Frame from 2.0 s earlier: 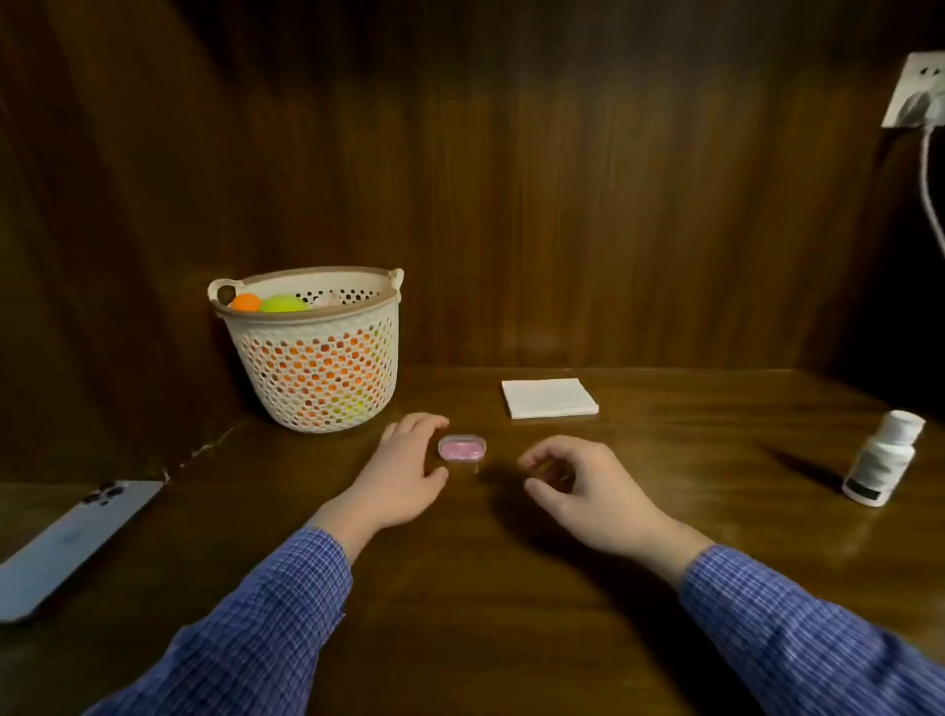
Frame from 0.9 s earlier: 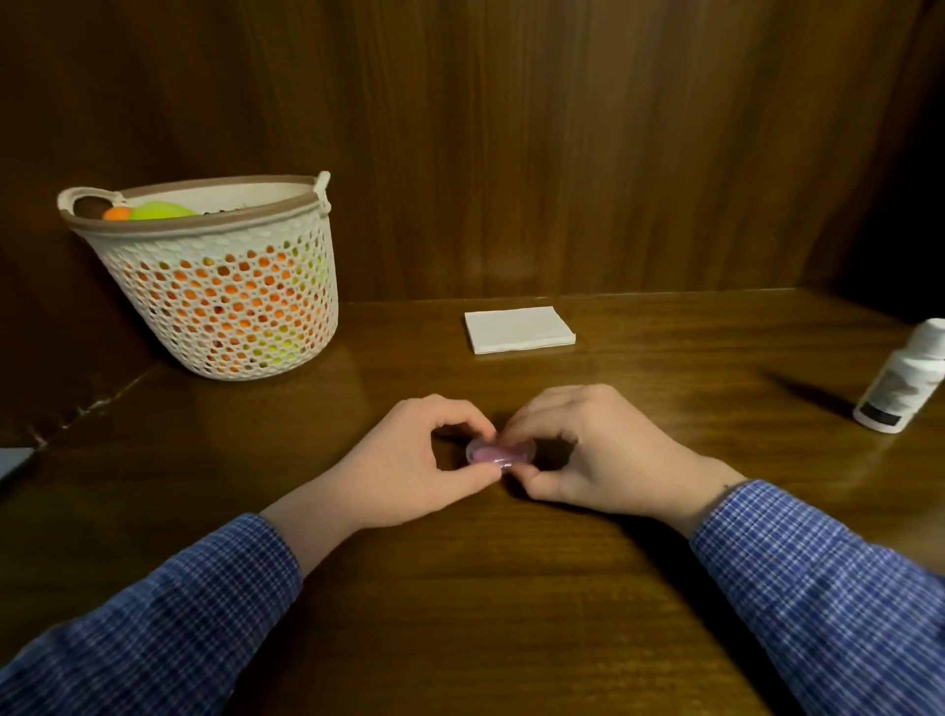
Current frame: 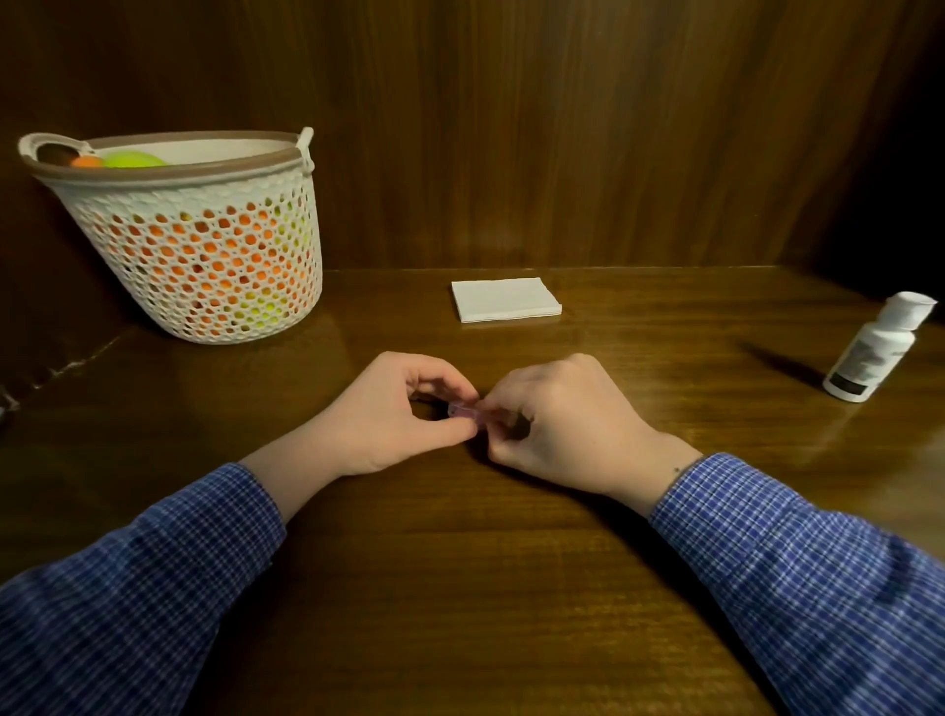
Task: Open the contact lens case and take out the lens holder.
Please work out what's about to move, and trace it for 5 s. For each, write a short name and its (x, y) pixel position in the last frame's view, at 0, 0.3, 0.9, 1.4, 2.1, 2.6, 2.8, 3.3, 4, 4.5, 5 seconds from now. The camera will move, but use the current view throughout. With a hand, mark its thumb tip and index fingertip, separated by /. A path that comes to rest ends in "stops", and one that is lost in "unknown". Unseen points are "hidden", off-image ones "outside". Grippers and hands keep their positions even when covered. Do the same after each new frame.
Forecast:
clear plastic outer case: (475, 413) (478, 418) (486, 422) (483, 412) (482, 410) (480, 410) (479, 410) (480, 409) (456, 401) (449, 388) (424, 369)
translucent two-well lens holder: (481, 416) (480, 419) (483, 439) (485, 428) (485, 427) (486, 427) (486, 427) (487, 425) (495, 404) (509, 402) (506, 409)
pink screw cap: hidden hidden (498, 441) (501, 430) (499, 426) (502, 426) (502, 426) (503, 422) (515, 412) stops
pink screw cap: (467, 412) (466, 415) (467, 435) (470, 427) (471, 429) (471, 429) (472, 428) (473, 427) (481, 404) (493, 401) (492, 408)
left hand: (474, 423)/(485, 400) (472, 429)/(476, 388) (472, 461)/(480, 370) (476, 451)/(474, 363) (477, 452)/(476, 366) (482, 451)/(478, 365) (481, 453)/(479, 365) (484, 448)/(483, 371) (465, 425)/(471, 383) (443, 392)/(451, 383) (416, 373)/(424, 364)
right hand: (474, 425)/(469, 415) (473, 426)/(470, 417) (506, 367)/(506, 376) (489, 383)/(487, 382) (470, 441)/(446, 394) (476, 450)/(453, 420) (479, 457)/(460, 423) (481, 436)/(466, 416) (498, 401)/(487, 368) (511, 390)/(506, 380) (510, 396)/(506, 391)

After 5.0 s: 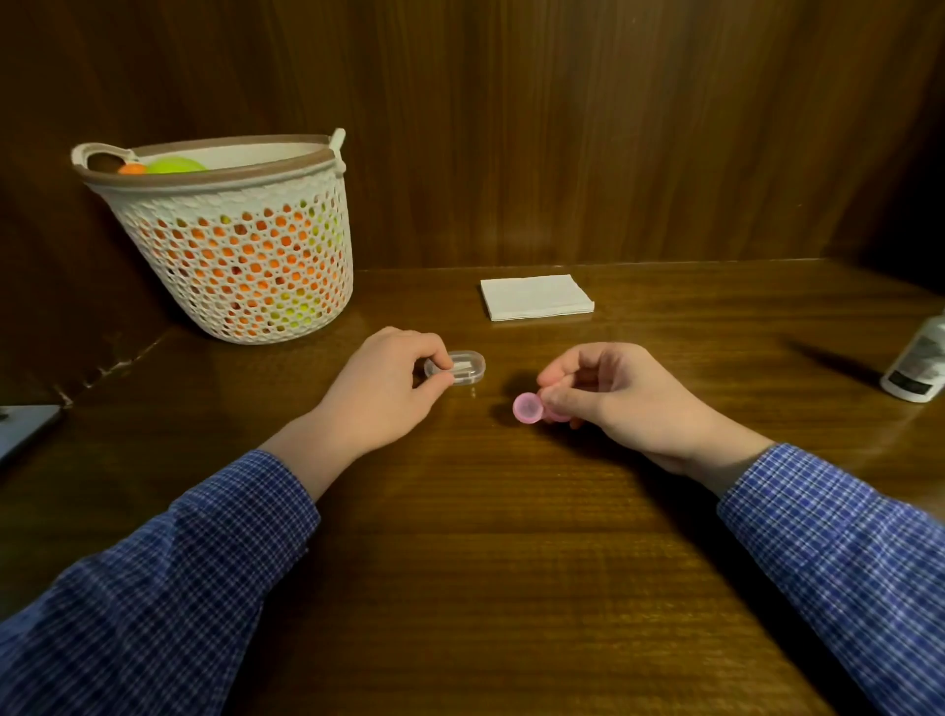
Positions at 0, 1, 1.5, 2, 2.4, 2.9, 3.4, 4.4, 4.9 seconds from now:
clear plastic outer case: (456, 368) (437, 359) stops
translucent two-well lens holder: (542, 409) (538, 440) (549, 449) stops
pink screw cap: (557, 410) (554, 438) (565, 446) stops
pink screw cap: (527, 407) (522, 440) (539, 448) stops
left hand: (448, 372)/(456, 363) (534, 447)/(542, 437) (547, 460)/(557, 443) stops
right hand: (545, 395)/(541, 390) (541, 421)/(544, 419) (550, 460)/(551, 450) (551, 461)/(556, 454) (554, 462)/(558, 450) (558, 458)/(547, 430) (560, 461)/(544, 413) stops

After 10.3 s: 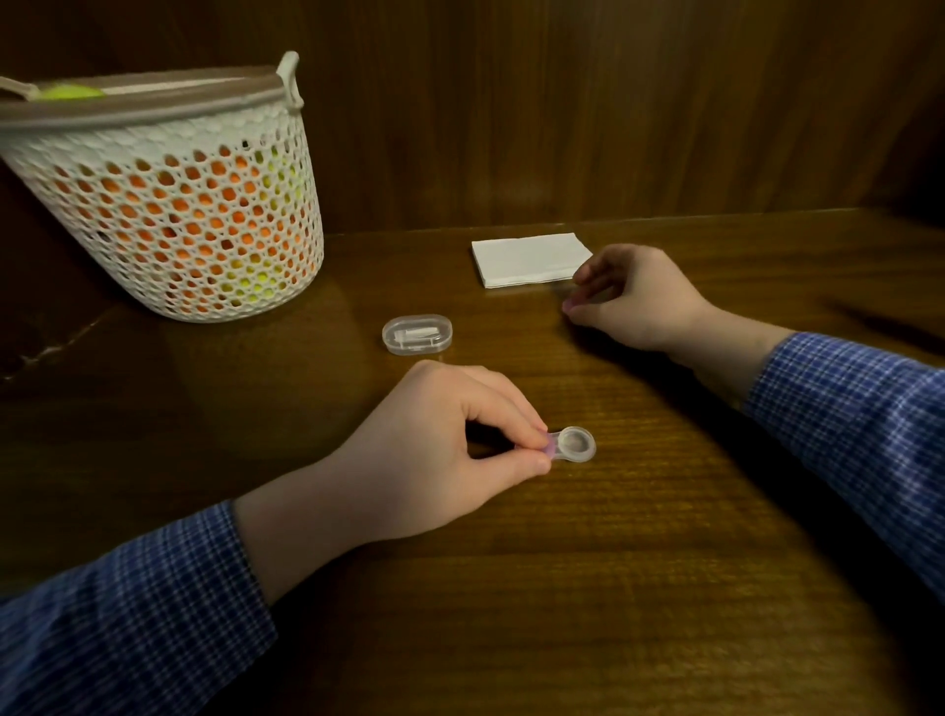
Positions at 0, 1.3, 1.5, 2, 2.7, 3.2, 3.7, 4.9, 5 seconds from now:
pink screw cap: (548, 444) (543, 452) (545, 453) (567, 459) (570, 452) stops
left hand: (548, 458)/(557, 439) (512, 456)/(566, 403) (514, 447)/(558, 397) (549, 456)/(554, 364) (543, 465)/(555, 369) (542, 465)/(549, 373) (556, 468)/(551, 397) stops
right hand: (564, 313)/(573, 288) (573, 457)/(564, 374) (578, 450)/(566, 379) (544, 491)/(542, 377) (555, 465)/(538, 390) (543, 471)/(551, 450) (554, 475)/(555, 464) (565, 466)/(533, 386) (563, 476)/(537, 388)

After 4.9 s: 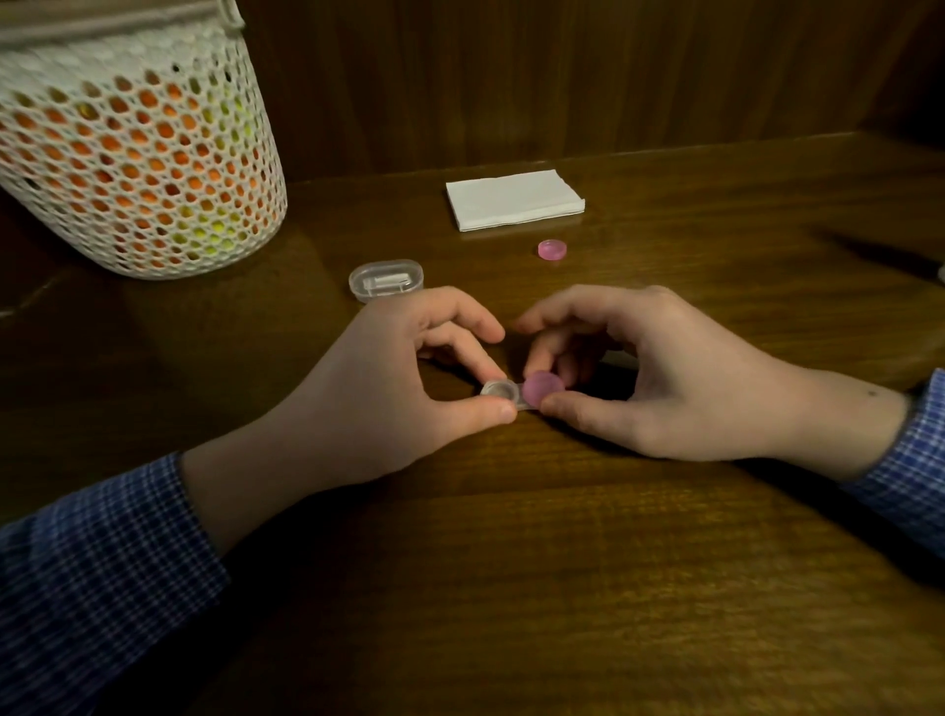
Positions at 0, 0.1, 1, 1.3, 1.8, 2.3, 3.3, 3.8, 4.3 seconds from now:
pink screw cap: (543, 390) (543, 390) (544, 389) (544, 388) (543, 388) (542, 389) (543, 387) (543, 385) (564, 307)
left hand: (519, 412)/(516, 334) (521, 409)/(517, 334) (518, 409)/(508, 358) stops
right hand: (536, 404)/(503, 324) (531, 414)/(507, 327) (531, 405)/(526, 389) (531, 411)/(530, 386) (535, 409)/(518, 344) (538, 407)/(521, 343) (536, 421)/(518, 342) (539, 407)/(519, 340) (581, 323)/(547, 296)

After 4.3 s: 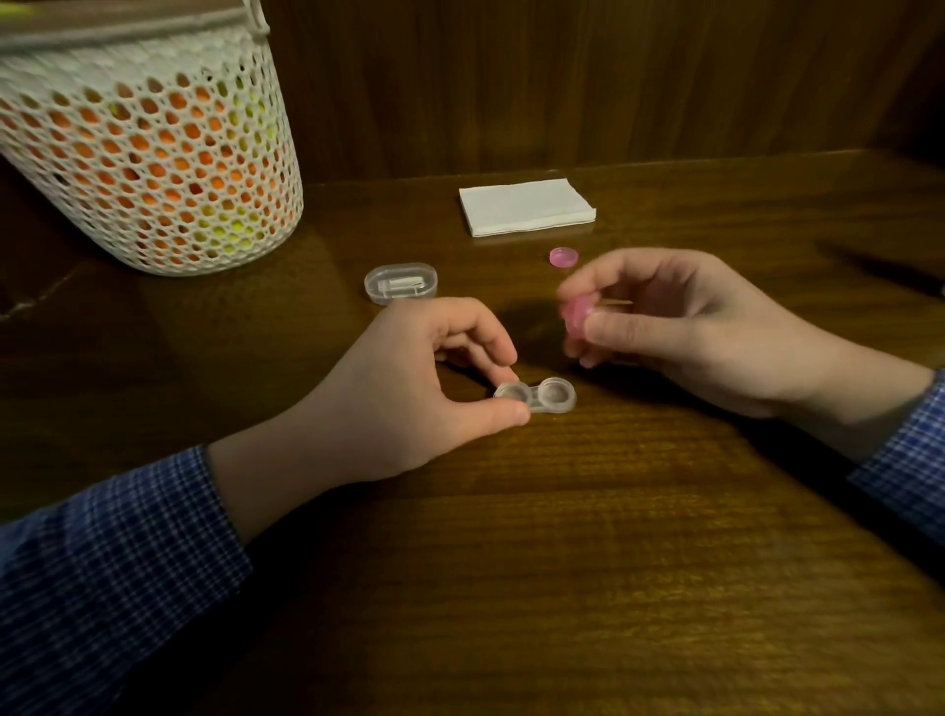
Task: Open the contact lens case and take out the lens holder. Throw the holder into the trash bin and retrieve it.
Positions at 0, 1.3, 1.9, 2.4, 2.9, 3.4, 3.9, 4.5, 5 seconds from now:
translucent two-well lens holder: (534, 396) (535, 397) (533, 394) (164, 550) hidden hidden hidden outside outside
pink screw cap: (579, 314) (578, 250) (578, 250) hidden hidden hidden hidden hidden hidden
left hand: (529, 413)/(523, 360) (530, 410)/(525, 359) (524, 411)/(522, 346) outside unknown
right hand: (596, 331)/(561, 303) (561, 347)/(552, 281) (544, 411)/(517, 310) (215, 596)/(148, 362) unknown

